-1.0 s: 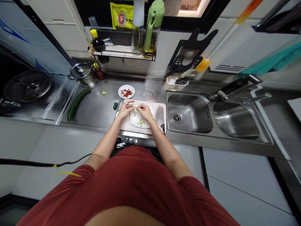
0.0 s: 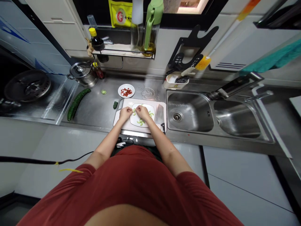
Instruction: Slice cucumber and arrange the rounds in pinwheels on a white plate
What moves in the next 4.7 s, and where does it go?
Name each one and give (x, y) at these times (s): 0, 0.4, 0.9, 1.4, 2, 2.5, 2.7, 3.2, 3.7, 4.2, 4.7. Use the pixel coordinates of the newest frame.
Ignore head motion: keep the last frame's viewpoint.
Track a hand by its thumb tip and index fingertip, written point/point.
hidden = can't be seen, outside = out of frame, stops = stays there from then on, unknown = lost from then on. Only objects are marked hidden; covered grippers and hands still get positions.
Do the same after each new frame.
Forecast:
left hand: (132, 112)/(132, 111) (132, 112)/(132, 111) (133, 112)/(133, 111) (133, 114)/(135, 113) (133, 115)/(135, 114) (133, 114)/(135, 113) (130, 113)/(134, 111) (132, 114)/(135, 114) (133, 113)/(135, 113) (124, 100)/(124, 99) (121, 93)/(122, 92)
right hand: (137, 110)/(136, 110) (137, 110)/(136, 111) (137, 110)/(136, 111) (137, 111)/(136, 111) (137, 110)/(136, 110) (138, 110)/(137, 110) (140, 110)/(139, 110) (139, 112)/(139, 112) (139, 112)/(138, 112) (146, 115)/(145, 115) (149, 116)/(148, 116)

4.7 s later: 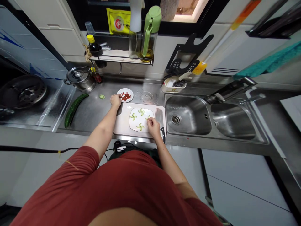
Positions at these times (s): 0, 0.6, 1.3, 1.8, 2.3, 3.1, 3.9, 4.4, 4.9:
small red chili piece: hidden hidden (122, 94) (135, 98) (142, 103) (141, 106) (142, 111) stops
left hand: (119, 98)/(121, 97) (121, 97)/(122, 97) (122, 94)/(122, 94) (134, 98)/(134, 97) (141, 104)/(140, 102) (141, 106)/(140, 106) (140, 112)/(141, 111) stops
right hand: (149, 121)/(147, 121) (151, 122)/(149, 122) (149, 122)/(147, 122) (146, 110)/(145, 110) (142, 103)/(143, 104) (145, 106)/(145, 108) (144, 111)/(144, 112) stops

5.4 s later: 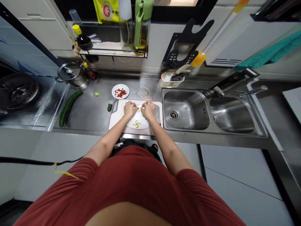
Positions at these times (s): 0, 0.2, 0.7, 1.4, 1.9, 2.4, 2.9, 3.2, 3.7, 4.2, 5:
small red chili piece: hidden hidden hidden hidden hidden hidden (120, 91) (121, 90) (136, 98) (141, 104) (142, 107)
left hand: (138, 108)/(136, 108) (138, 108)/(136, 107) (138, 107)/(136, 107) (122, 99)/(122, 100) (122, 97)/(122, 96) (122, 94)/(122, 95) (121, 91)/(121, 92) (121, 89)/(122, 90) (135, 95)/(136, 98) (141, 100)/(142, 105) (141, 105)/(142, 108)
right hand: (142, 107)/(142, 107) (142, 107)/(142, 108) (143, 107)/(143, 107) (149, 115)/(148, 115) (151, 117)/(150, 117) (152, 117)/(151, 117) (151, 117)/(150, 117) (149, 116)/(148, 116) (148, 104)/(146, 104) (144, 105)/(142, 104) (147, 109)/(147, 110)

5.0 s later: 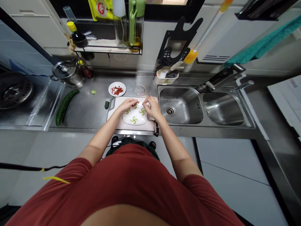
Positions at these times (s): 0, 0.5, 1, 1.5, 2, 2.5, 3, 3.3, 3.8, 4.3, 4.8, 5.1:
small red chili piece: (138, 102) (140, 111) stops
left hand: (138, 101)/(139, 104) (139, 112)/(140, 112) (139, 113)/(141, 112) (140, 113)/(142, 112) (140, 113)/(142, 112) (138, 110)/(140, 109) (130, 103)/(131, 101) (118, 97)/(119, 96) (118, 94)/(119, 93) (119, 93)/(118, 92) (120, 91)/(120, 91) (121, 89)/(121, 89)
right hand: (144, 104)/(143, 105) (144, 111)/(144, 112) (144, 111)/(144, 112) (144, 111)/(144, 112) (144, 111)/(144, 110) (146, 109)/(145, 109) (144, 112)/(143, 112) (147, 115)/(146, 115) stops

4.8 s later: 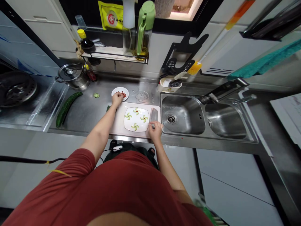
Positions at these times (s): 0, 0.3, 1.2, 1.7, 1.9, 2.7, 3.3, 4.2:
small red chili piece: (123, 94) (124, 94) (132, 100) (136, 108) (136, 111) (133, 119) (134, 125) (135, 126)
left hand: (123, 96)/(123, 96) (124, 94)/(124, 95) (134, 103)/(131, 99) (134, 112)/(134, 105) (135, 114)/(136, 108) (131, 122)/(133, 119) (133, 125)/(134, 123) (135, 126)/(134, 124)
right hand: (151, 125)/(150, 124) (149, 124)/(148, 124) (145, 111)/(144, 110) (138, 111)/(137, 111) (137, 113)/(137, 113) (138, 125)/(137, 126) stops

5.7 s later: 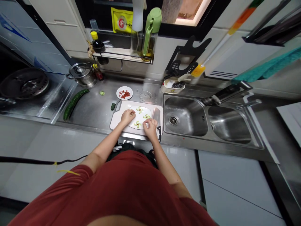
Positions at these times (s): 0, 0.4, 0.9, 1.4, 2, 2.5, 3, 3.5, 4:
left hand: (134, 115)/(135, 114) (126, 103)/(126, 101) (125, 97)/(128, 93) (126, 96)/(128, 94) (124, 96)/(127, 96) (123, 97)/(125, 96) (121, 97)/(123, 95) (125, 96)/(125, 97) (123, 95)/(124, 96)

